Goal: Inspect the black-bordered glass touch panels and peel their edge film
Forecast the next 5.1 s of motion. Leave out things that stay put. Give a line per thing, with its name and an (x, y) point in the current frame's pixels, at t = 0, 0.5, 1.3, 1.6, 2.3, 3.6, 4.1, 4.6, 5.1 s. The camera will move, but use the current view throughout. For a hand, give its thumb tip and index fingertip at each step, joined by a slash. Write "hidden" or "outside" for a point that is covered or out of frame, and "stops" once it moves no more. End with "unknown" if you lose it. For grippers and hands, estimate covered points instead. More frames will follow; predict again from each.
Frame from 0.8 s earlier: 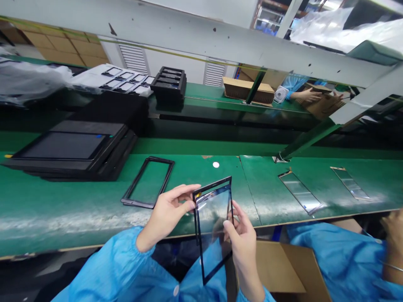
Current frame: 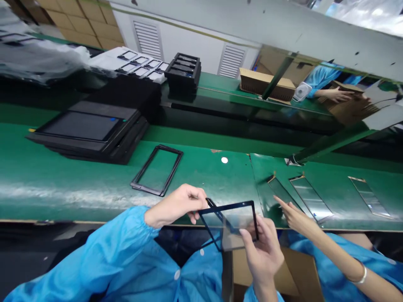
black-bordered glass touch panel: (229, 226) (237, 227) (230, 224) (236, 220) (230, 219) (220, 228) (221, 220) (222, 223) (217, 229)
black plastic bezel frame: (217, 222) (219, 209) (230, 206) (230, 209) (230, 216) (220, 229) (220, 221) (222, 224) (216, 229)
left hand: (214, 207)/(204, 213) (202, 189)/(208, 189) (212, 193)/(213, 179) (213, 195)/(216, 181) (211, 195)/(213, 180) (207, 204)/(207, 193) (198, 197)/(192, 185) (207, 205)/(215, 193) (216, 207)/(225, 203)
right hand: (245, 229)/(252, 217) (242, 215)/(247, 201) (236, 216)/(243, 202) (243, 216)/(251, 203) (237, 214)/(246, 200) (245, 214)/(232, 222) (258, 208)/(246, 223) (242, 215)/(237, 209) (242, 212)/(228, 201)

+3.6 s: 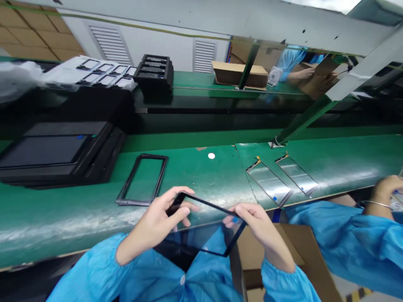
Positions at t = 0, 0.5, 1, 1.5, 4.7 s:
black-bordered glass touch panel: (203, 226) (201, 221) (204, 221) (199, 228) (74, 118)
black plastic bezel frame: (203, 226) (201, 221) (204, 222) (199, 229) (74, 119)
black-bordered glass touch panel: (268, 182) (268, 182) (268, 182) (268, 182) (231, 206)
black plastic bezel frame: (143, 180) (143, 180) (143, 180) (143, 180) (154, 189)
left hand: (193, 204)/(194, 192) (184, 199)/(177, 188) (195, 205)/(201, 191) (203, 205)/(213, 198) (144, 163)/(147, 153)
right hand: (233, 205)/(224, 215) (244, 196)/(236, 213) (230, 206)/(227, 201) (228, 203)/(215, 196) (250, 198)/(242, 194)

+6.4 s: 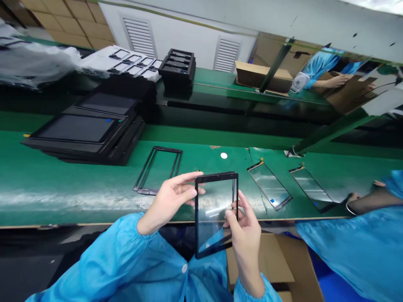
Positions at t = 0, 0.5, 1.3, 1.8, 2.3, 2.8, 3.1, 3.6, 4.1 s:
black-bordered glass touch panel: (217, 215) (217, 223) (213, 217) (216, 215) (215, 222) (210, 222) (217, 225) (220, 228) (222, 213)
black plastic bezel frame: (216, 213) (217, 223) (213, 218) (216, 215) (215, 223) (210, 223) (217, 226) (220, 228) (222, 214)
left hand: (201, 190)/(203, 173) (200, 198)/(202, 185) (201, 195)/(201, 182) (200, 194)/(193, 183) (212, 204)/(220, 197) (221, 205)/(232, 198) (216, 199)/(219, 192) (217, 218)/(230, 199) (205, 192)/(209, 170)
right hand: (228, 208)/(237, 192) (244, 194)/(239, 187) (249, 204)/(238, 209) (258, 199)/(249, 211) (247, 209)/(240, 205) (243, 208)/(231, 195) (253, 200)/(238, 204) (235, 204)/(225, 205) (255, 207)/(250, 202)

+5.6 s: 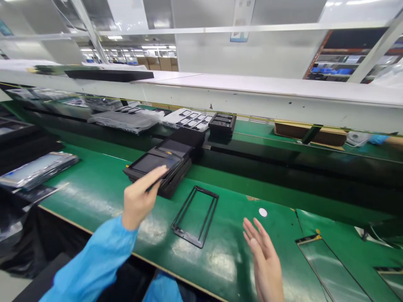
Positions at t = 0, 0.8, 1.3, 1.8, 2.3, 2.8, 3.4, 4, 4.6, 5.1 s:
black-bordered glass touch panel: (157, 179) (154, 163) stops
black plastic bezel frame: (157, 180) (154, 163) stops
black-bordered glass touch panel: (331, 270) (293, 292) outside outside (259, 298) (262, 297) outside outside (263, 298) outside
black plastic bezel frame: (197, 216) (199, 215) (228, 249) (254, 272) (263, 296) (261, 294) outside outside (262, 299) outside
left hand: (161, 181)/(166, 171) (201, 191)/(198, 188) (218, 219)/(221, 205) (234, 249)/(238, 232) (242, 255)/(243, 234) (244, 254)/(241, 230) (240, 264)/(237, 245) (244, 266)/(237, 245) (239, 258)/(230, 236) (255, 276)/(265, 277)
right hand: (252, 235)/(253, 220) outside/(274, 286) outside/(313, 301) (275, 300)/(284, 273) (274, 300)/(286, 274) (274, 300)/(286, 276) (302, 289)/(295, 278) outside outside/(308, 297) outside/(298, 298)

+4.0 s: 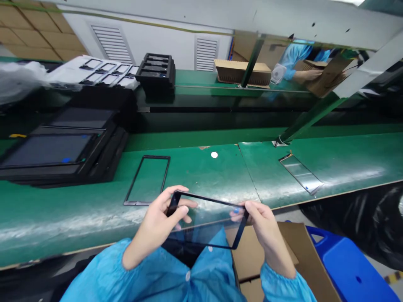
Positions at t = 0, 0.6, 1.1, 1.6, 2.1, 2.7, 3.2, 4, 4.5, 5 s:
black-bordered glass touch panel: (205, 221) (205, 216) (204, 226) (204, 221) (205, 231) (207, 217) (204, 198) (67, 123) (74, 119) (74, 119)
black plastic bezel frame: (205, 221) (203, 218) (206, 227) (202, 222) (203, 232) (207, 218) (206, 198) (67, 124) (74, 120) (74, 120)
black-bordered glass touch panel: (301, 174) (301, 174) (301, 174) (301, 174) (301, 174) (301, 174) (301, 174) (301, 174) (267, 191) (256, 198)
black plastic bezel frame: (148, 180) (148, 180) (148, 180) (148, 180) (148, 180) (148, 180) (148, 180) (148, 180) (147, 182) (191, 199)
left hand: (190, 204)/(185, 191) (185, 200)/(177, 188) (199, 206)/(208, 202) (196, 198)/(200, 193) (203, 212)/(209, 187) (187, 197)/(191, 184) (172, 193)/(160, 161) (102, 127)/(97, 120) (145, 159)/(142, 157) (176, 180)/(178, 168)
right hand: (245, 200)/(235, 207) (246, 201)/(237, 197) (236, 205)/(231, 201) (238, 192)/(224, 202) (214, 202)/(207, 215) (238, 202)/(236, 197) (236, 188)/(238, 183) (254, 177)/(257, 169) (251, 199)/(259, 188) unknown

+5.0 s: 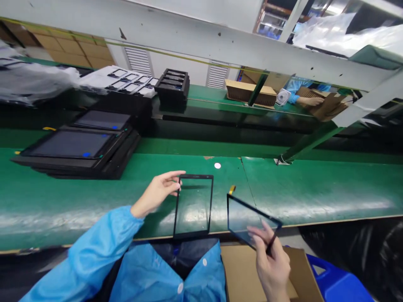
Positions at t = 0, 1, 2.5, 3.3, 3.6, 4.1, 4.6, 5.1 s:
black-bordered glass touch panel: (258, 212) (213, 234) (217, 229) (216, 242) (223, 215) (229, 209) (224, 206) (205, 200)
black plastic bezel frame: (194, 206) (210, 223) (205, 238) (203, 244) (205, 224) (204, 226) (201, 226) (192, 223)
left hand: (182, 185)/(184, 173) (194, 205)/(200, 190) (189, 212)/(191, 198) (201, 223)/(211, 199) (191, 204)/(186, 192) (191, 205)/(183, 194) (189, 204)/(181, 195) (178, 202)/(172, 187)

